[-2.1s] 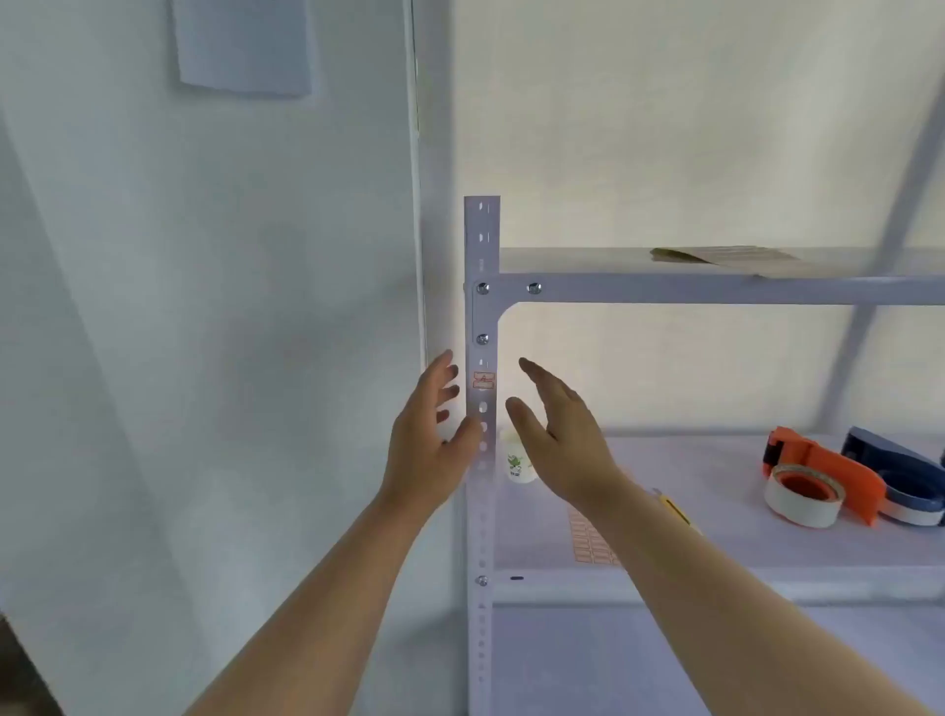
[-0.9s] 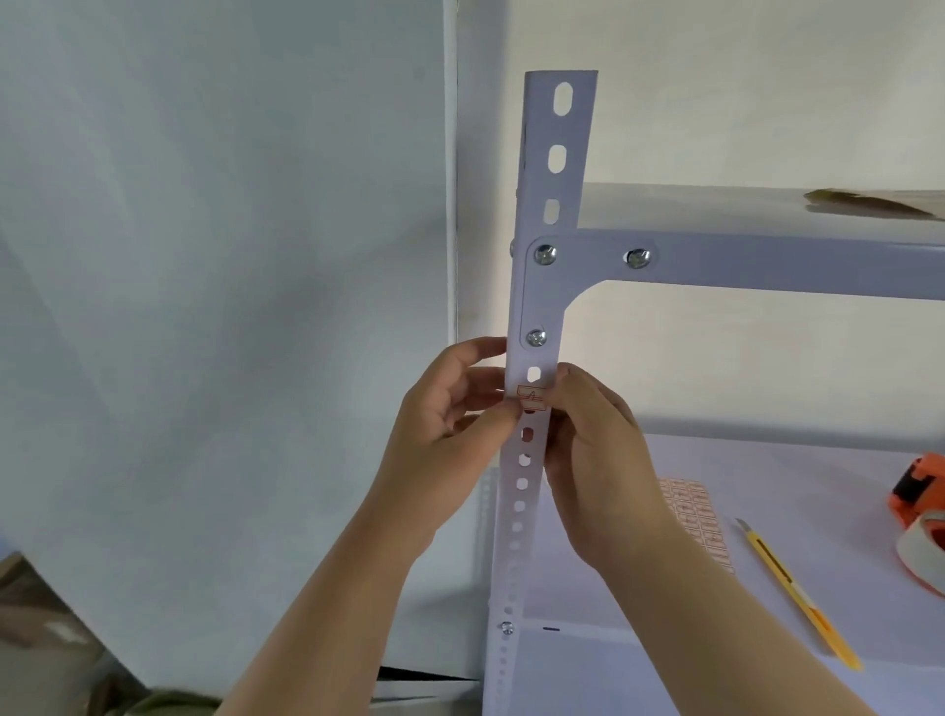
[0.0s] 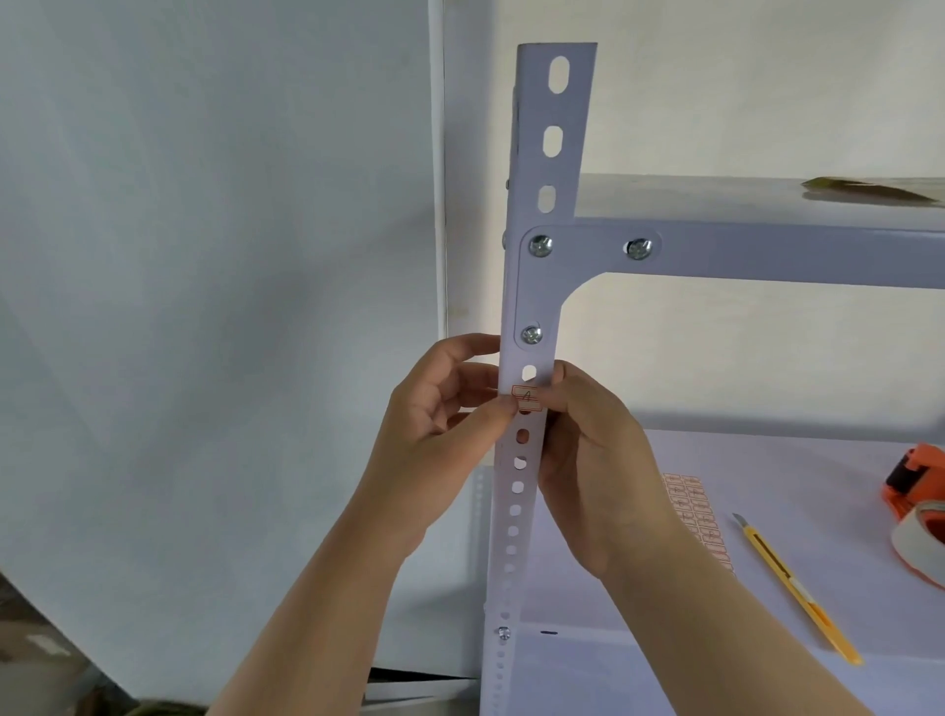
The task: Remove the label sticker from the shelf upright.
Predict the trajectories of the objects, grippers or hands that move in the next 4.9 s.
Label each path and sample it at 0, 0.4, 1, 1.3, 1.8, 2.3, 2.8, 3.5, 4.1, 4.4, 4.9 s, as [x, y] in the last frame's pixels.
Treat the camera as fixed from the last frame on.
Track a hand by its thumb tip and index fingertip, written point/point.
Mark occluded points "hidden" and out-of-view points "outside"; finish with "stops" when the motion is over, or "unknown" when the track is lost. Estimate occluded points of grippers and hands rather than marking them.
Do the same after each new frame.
small red-bordered label sticker: [526, 396] [526, 396] [526, 396] [526, 396] [526, 396] [530, 400] [550, 402] [544, 405] [539, 408] [527, 399] [540, 410]
left hand: [513, 399]/[512, 349] [511, 399]/[513, 347] [510, 399]/[511, 347] [511, 399]/[512, 345] [513, 400]/[515, 346] [501, 388]/[499, 374] [521, 374]/[521, 386] [511, 366]/[507, 386] [510, 374]/[504, 397] [509, 379]/[505, 380] [506, 402]/[507, 400]
right hand: [528, 392]/[504, 388] [525, 395]/[505, 401] [528, 397]/[497, 398] [525, 395]/[503, 402] [525, 398]/[500, 397] [557, 404]/[529, 400] [560, 410]/[539, 414] [559, 408]/[530, 408] [576, 419]/[548, 411] [536, 408]/[533, 403] [545, 419]/[545, 423]

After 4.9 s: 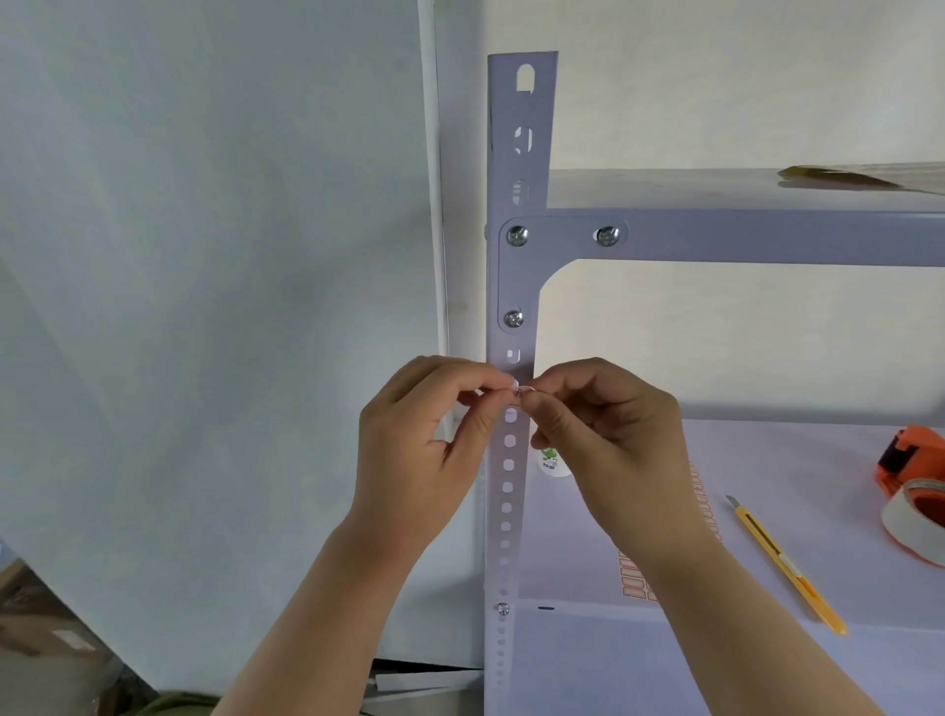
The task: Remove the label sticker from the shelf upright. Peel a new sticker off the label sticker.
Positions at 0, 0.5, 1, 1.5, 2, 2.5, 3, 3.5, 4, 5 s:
small red-bordered label sticker: [524, 388] [563, 405] [621, 424] [667, 430] [644, 413] [618, 407] hidden hidden hidden hidden
left hand: [493, 382]/[494, 380] [545, 416]/[554, 382] [599, 416]/[607, 422] [642, 434]/[664, 427] [630, 416]/[646, 394] [608, 420]/[622, 404] [581, 458]/[616, 457] [582, 479]/[610, 482] [619, 477]/[639, 473] [628, 494]/[623, 467]
right hand: [528, 396]/[527, 399] [579, 419]/[570, 392] [630, 427]/[628, 427] [669, 429]/[675, 412] [641, 417]/[645, 419] [627, 408]/[625, 408] [582, 400]/[572, 405] [577, 396]/[571, 402] [626, 481]/[627, 448] [624, 499]/[627, 467]

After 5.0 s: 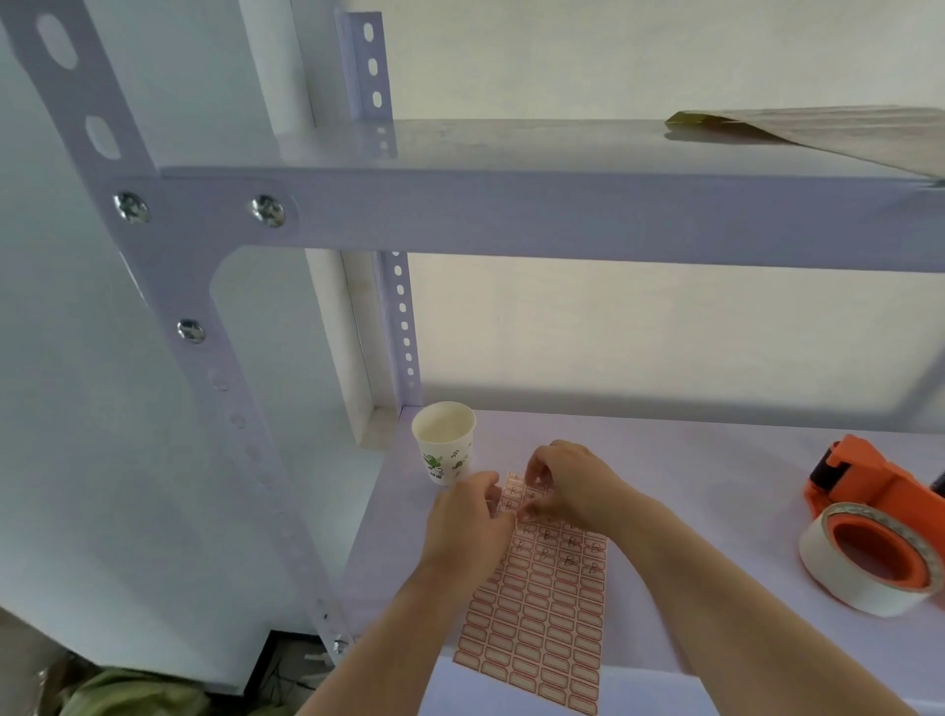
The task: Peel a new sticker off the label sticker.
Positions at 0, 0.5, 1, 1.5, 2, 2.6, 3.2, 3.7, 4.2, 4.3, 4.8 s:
small red-bordered label sticker: hidden hidden hidden hidden hidden hidden [536, 428] [538, 430] [510, 450] [500, 458] [451, 528]
sheet of red-bordered labels: [540, 588] [548, 587] [560, 555] [565, 562] [548, 560] [526, 559] [539, 565] [539, 604] stops
left hand: [510, 511]/[511, 479] [521, 481]/[524, 473] [515, 453]/[528, 441] [517, 448]/[535, 426] [511, 447]/[524, 424] [511, 447]/[527, 429] [512, 455]/[517, 442] [524, 463]/[525, 457] [495, 451]/[509, 452] [484, 466]/[503, 464] [433, 538]/[453, 538]
right hand: [513, 514]/[527, 475] [524, 476]/[529, 469] [527, 454]/[522, 429] [531, 434]/[531, 423] [520, 437]/[519, 427] [528, 433]/[520, 430] [544, 425]/[543, 434] [546, 432]/[550, 437] [517, 462]/[519, 460] [507, 474]/[509, 465] [457, 538]/[445, 549]

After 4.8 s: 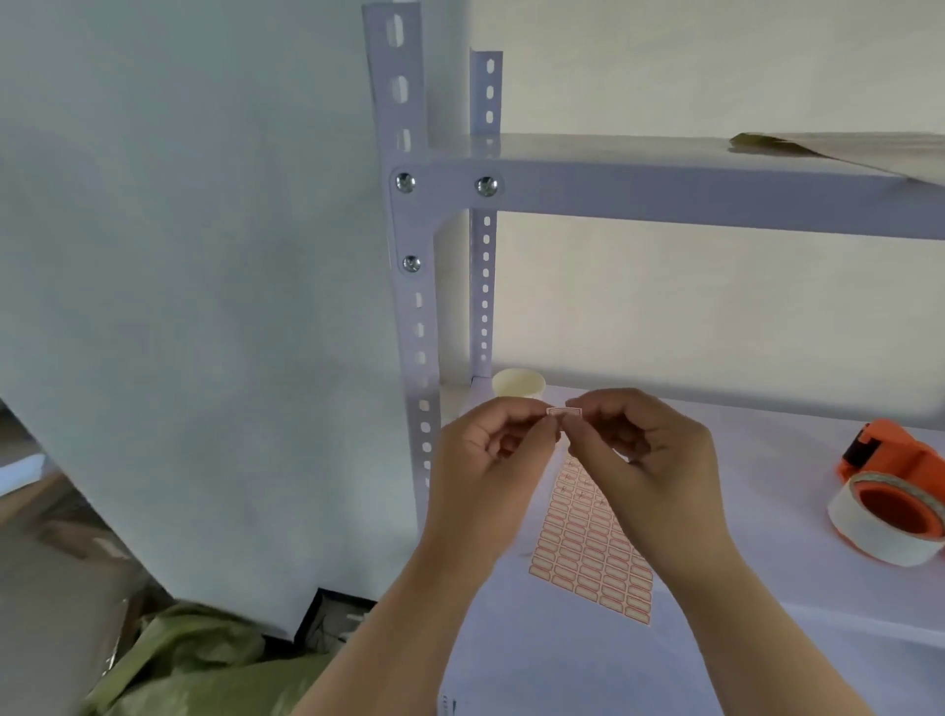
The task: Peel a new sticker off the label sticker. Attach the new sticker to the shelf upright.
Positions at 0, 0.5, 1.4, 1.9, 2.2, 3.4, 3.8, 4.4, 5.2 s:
small red-bordered label sticker: [564, 412] [461, 388] [415, 340] [417, 328] [413, 315] [422, 317] stops
left hand: [548, 422]/[565, 418] [451, 392]/[453, 374] [409, 348]/[405, 342] [406, 334]/[406, 328] [403, 319]/[402, 313] [409, 312]/[404, 285] [406, 327]/[405, 286] [407, 315]/[407, 295] [409, 307]/[403, 290]
right hand: [566, 421]/[565, 418] [482, 386]/[471, 388] [424, 342]/[430, 328] [424, 330]/[447, 321] [421, 316]/[442, 309] [439, 315]/[433, 316] [426, 316]/[426, 320] [436, 311]/[431, 316] [436, 313]/[427, 316]

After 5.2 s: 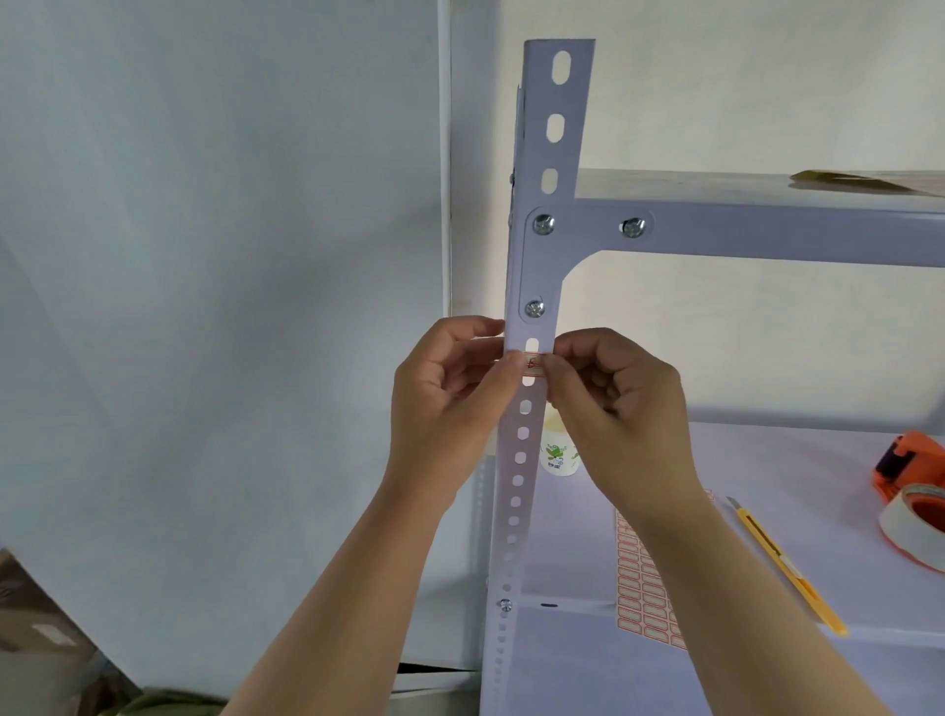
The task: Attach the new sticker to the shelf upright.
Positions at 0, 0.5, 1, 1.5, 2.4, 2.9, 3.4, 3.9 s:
left hand: [520, 353]/[510, 335] [522, 355]/[508, 330] [526, 363]/[511, 332] [528, 371]/[510, 334] [513, 359]/[509, 332] [515, 361]/[508, 332] [505, 385]/[508, 330] [514, 427]/[496, 342]
right hand: [549, 358]/[539, 363] [554, 349]/[543, 361] [539, 366]/[536, 365] [539, 377]/[534, 365] [540, 345]/[532, 366] [555, 358]/[534, 362] [559, 387]/[532, 361] [557, 427]/[570, 364]

